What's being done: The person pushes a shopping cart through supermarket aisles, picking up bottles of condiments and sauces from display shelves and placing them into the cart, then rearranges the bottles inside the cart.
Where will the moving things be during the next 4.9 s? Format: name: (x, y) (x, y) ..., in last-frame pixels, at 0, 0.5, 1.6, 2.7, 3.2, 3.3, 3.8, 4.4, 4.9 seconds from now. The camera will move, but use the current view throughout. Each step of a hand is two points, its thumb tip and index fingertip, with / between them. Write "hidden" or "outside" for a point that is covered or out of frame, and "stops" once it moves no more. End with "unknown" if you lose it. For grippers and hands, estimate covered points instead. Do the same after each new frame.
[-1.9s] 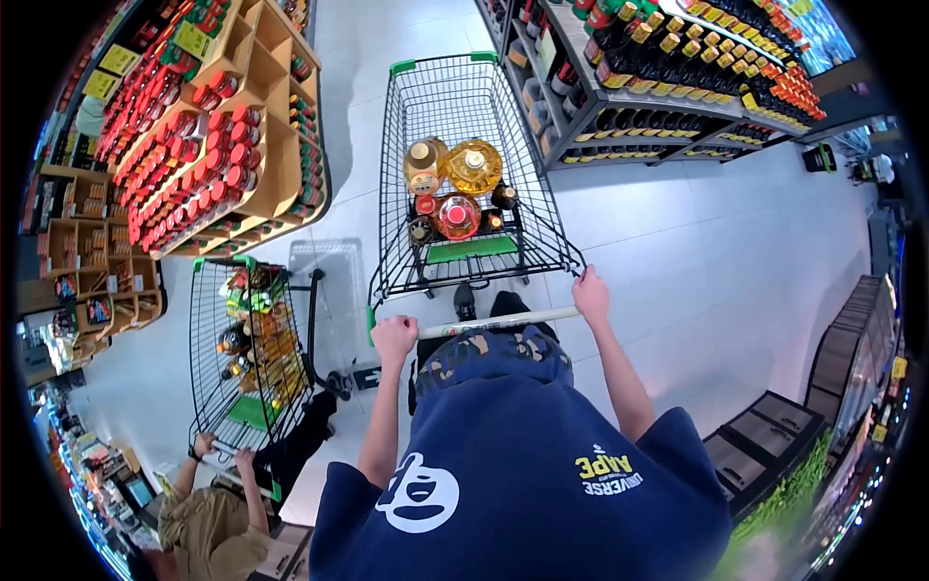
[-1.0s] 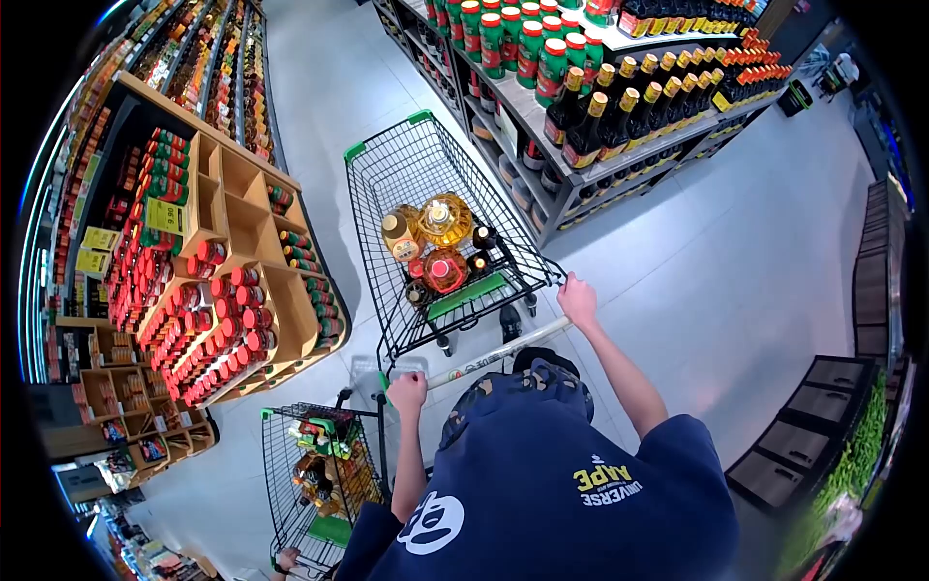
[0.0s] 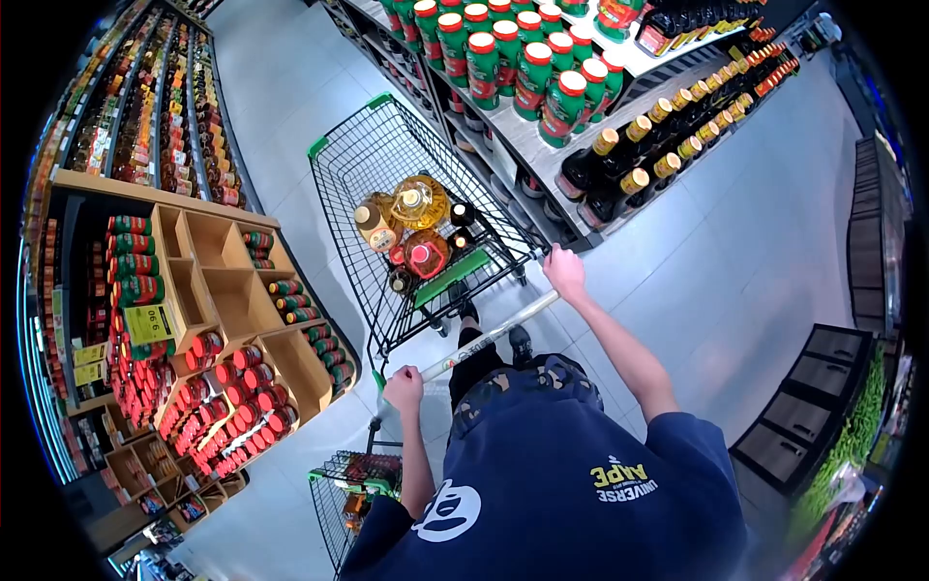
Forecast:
black wire shopping cart with green trim: (418, 232) (395, 193) (368, 135) (370, 116) (362, 100) stops
green oyster sauce bottle with red label: (483, 70) (483, 70) (483, 70) (488, 76) (485, 76) (481, 80) (452, 88) (442, 111) (437, 120)
left hand: (409, 367)/(411, 373) (387, 317)/(389, 324) (342, 243)/(344, 250) (333, 194)/(332, 198) (384, 98)/(386, 97) (389, 88)/(391, 86) (418, 77)/(432, 88) (422, 91)/(425, 97) (400, 93)/(395, 94)
right hand: (549, 257)/(556, 255) (523, 206)/(530, 207) (469, 128)/(474, 132) (461, 72)/(496, 65) (458, 68)/(483, 62) (456, 70)/(479, 58) (432, 48)/(438, 50) (448, 59)/(435, 75) (445, 79)/(440, 87)

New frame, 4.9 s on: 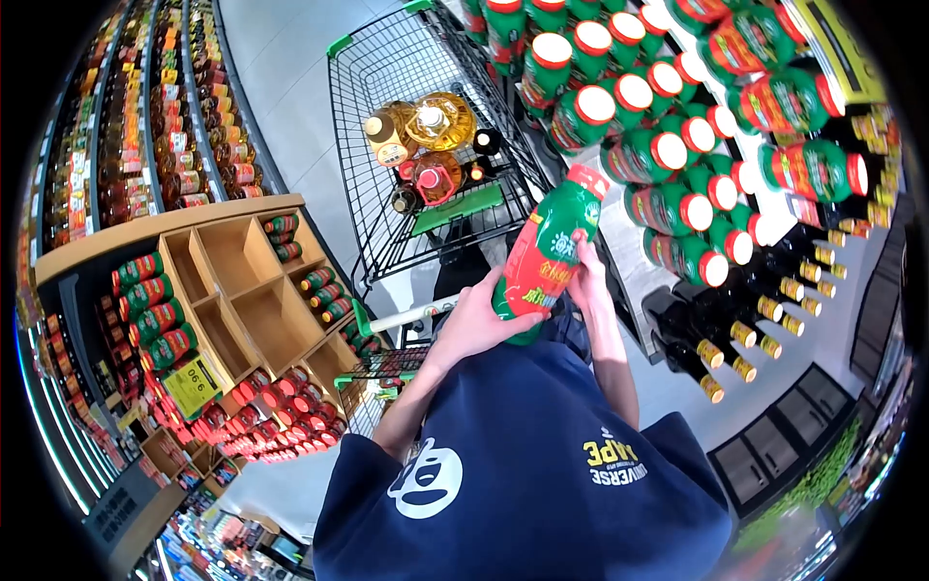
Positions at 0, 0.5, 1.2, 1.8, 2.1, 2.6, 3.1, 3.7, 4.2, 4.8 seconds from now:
black wire shopping cart with green trim: (428, 157) (403, 142) (415, 131) (379, 120) (368, 108) (339, 83) (323, 58) (308, 32) (295, 23) (284, 9)
green oyster sauce bottle with red label: (549, 254) (478, 173) (378, 56) (405, 69) (391, 60) outside stops
left hand: (539, 318)/(518, 273) (383, 190)/(380, 185) (344, 217)/(338, 211) (320, 203)/(317, 198) (310, 190)/(307, 186) (290, 156)/(290, 158) (272, 116)/(274, 131) (258, 82)/(260, 96) (248, 66)/(254, 77) (237, 52)/(239, 62)
right hand: (583, 238)/(565, 221) (479, 162)/(502, 138) (371, 61)/(384, 39) (403, 72)/(412, 57) (388, 63)/(401, 47) (387, 65)/(397, 50) (386, 53)/(397, 44) (352, 22)/(361, 14) (342, 3)/outside outside

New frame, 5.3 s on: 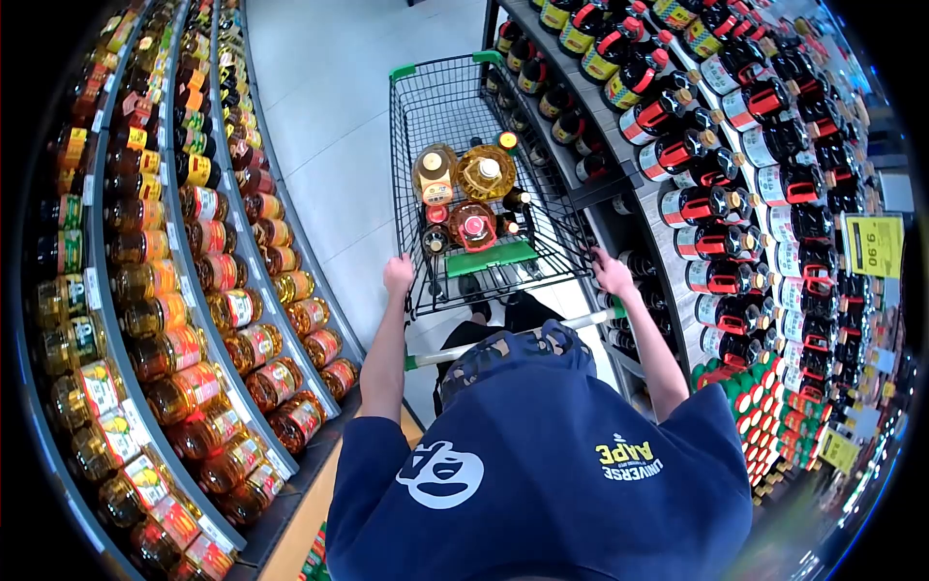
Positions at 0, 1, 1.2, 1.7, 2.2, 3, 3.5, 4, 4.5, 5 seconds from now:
black wire shopping cart with green trim: (472, 196) (457, 138) (453, 121) (446, 88) (437, 57) (413, 3) outside outside outside outside
left hand: (405, 250)/(402, 262) (389, 194)/(385, 210) (386, 178)/(382, 197) (380, 161)/(371, 171) (370, 136)/(367, 139) (334, 58)/(333, 56) (312, 36)/(316, 25) (313, 7)/outside outside outside
right hand: (593, 263)/(594, 248) (569, 204)/(575, 206) (563, 186)/(570, 189) (553, 139)/(559, 144) (538, 102)/(546, 106) (482, 46)/(489, 53) (460, 26)/(464, 34) (444, 7)/(446, 15) outside outside

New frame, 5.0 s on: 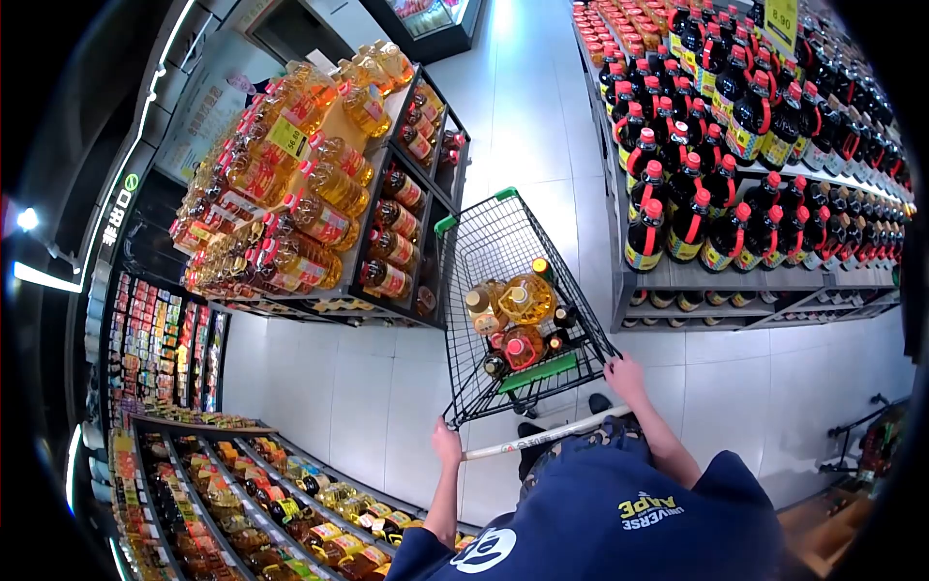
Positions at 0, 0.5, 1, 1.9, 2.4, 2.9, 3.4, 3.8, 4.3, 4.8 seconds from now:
black wire shopping cart with green trim: (515, 312) (477, 308) (458, 317) (504, 297) (514, 277) (499, 230) (496, 205) (511, 207) (510, 200) (492, 201)
left hand: (447, 430)/(444, 419) (419, 402)/(416, 388) (406, 385)/(403, 374) (414, 380)/(414, 376) (421, 366)/(420, 365) (416, 313)/(416, 315) (419, 276)/(417, 277) (425, 267)/(423, 267) (428, 272)/(425, 270) (428, 277)/(425, 272)
right hand: (607, 365)/(613, 367) (579, 372)/(585, 370) (556, 382)/(563, 374) (570, 378)/(574, 367) (580, 358)/(583, 345) (561, 308)/(566, 303) (555, 278)/(566, 269) (616, 249)/(637, 252) (634, 220)/(634, 233) (620, 215)/(627, 230)

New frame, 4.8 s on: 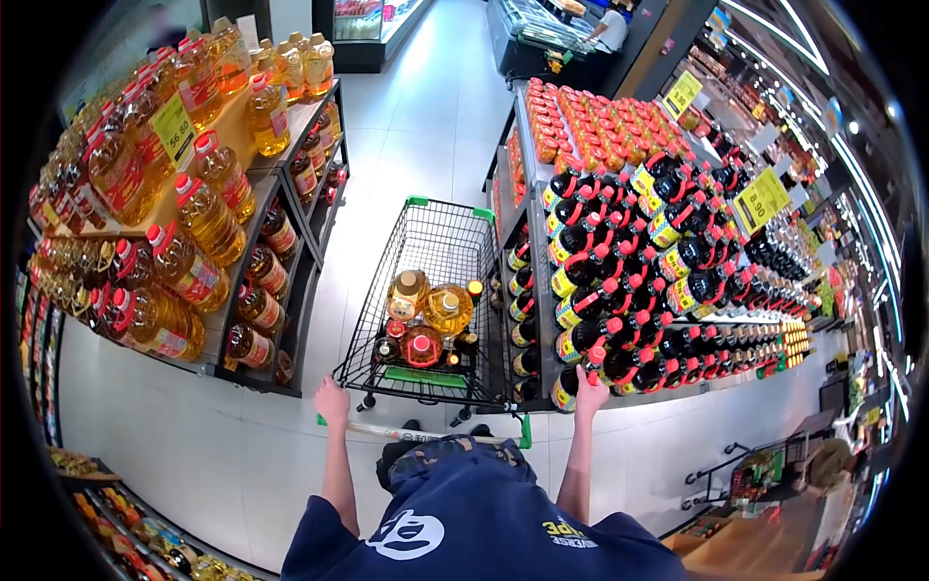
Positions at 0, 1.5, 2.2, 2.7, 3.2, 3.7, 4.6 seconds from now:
black wire shopping cart with green trim: (428, 312) (387, 367) stops
dark soy sauce jug with red cap and yellow label: (576, 382) (366, 438) (354, 442) (352, 443) (362, 444) (369, 450) (431, 436)
left hand: (336, 389)/(331, 382) (321, 477)/(344, 462) (335, 469)/(360, 458) (322, 480)/(350, 469) (335, 464)/(365, 453) (343, 467)/(360, 452) (456, 504)/(421, 465)
right hand: (581, 366)/(582, 379) (368, 375)/(350, 382) (368, 398)/(372, 409) (355, 400)/(365, 408) (367, 396)/(374, 406) (388, 391)/(386, 399) (411, 375)/(407, 387)

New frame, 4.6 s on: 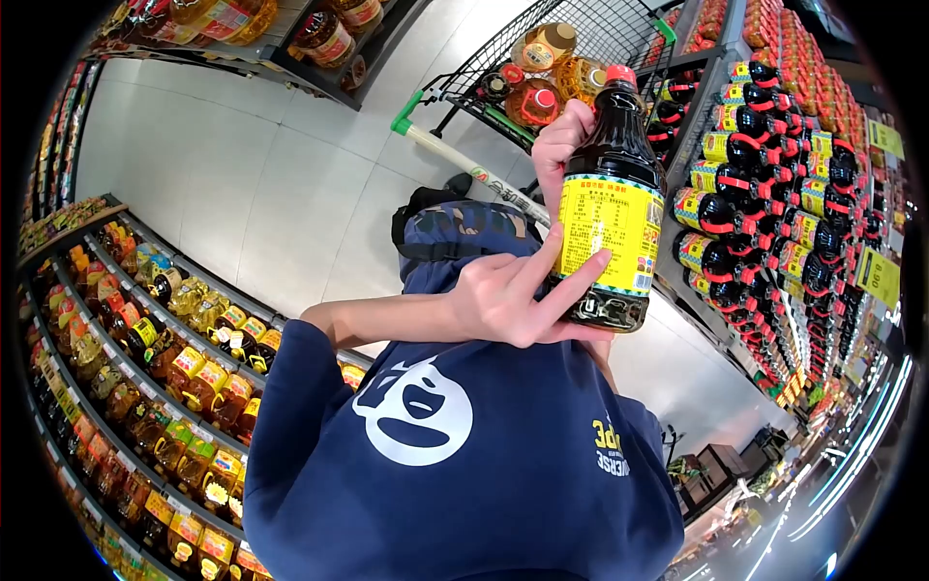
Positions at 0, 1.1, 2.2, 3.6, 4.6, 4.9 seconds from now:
black wire shopping cart with green trim: (559, 90) (559, 90) (574, 66) (605, 46) (634, 28) (634, 15)
dark soy sauce jug with red cap and yellow label: (610, 211) (584, 210) (676, 59) (740, 17) stops
left hand: (596, 327)/(602, 250) (511, 276)/(538, 214) (458, 76)/(445, 81) (485, 52)/(475, 60) (511, 20)/(496, 29) (522, 8)/(509, 16)
right hand: (617, 116)/(597, 128) (682, 183)/(681, 189) (681, 53)/(688, 64) (663, 89)/(665, 88) (651, 111)/(657, 111) (657, 105)/(662, 103)

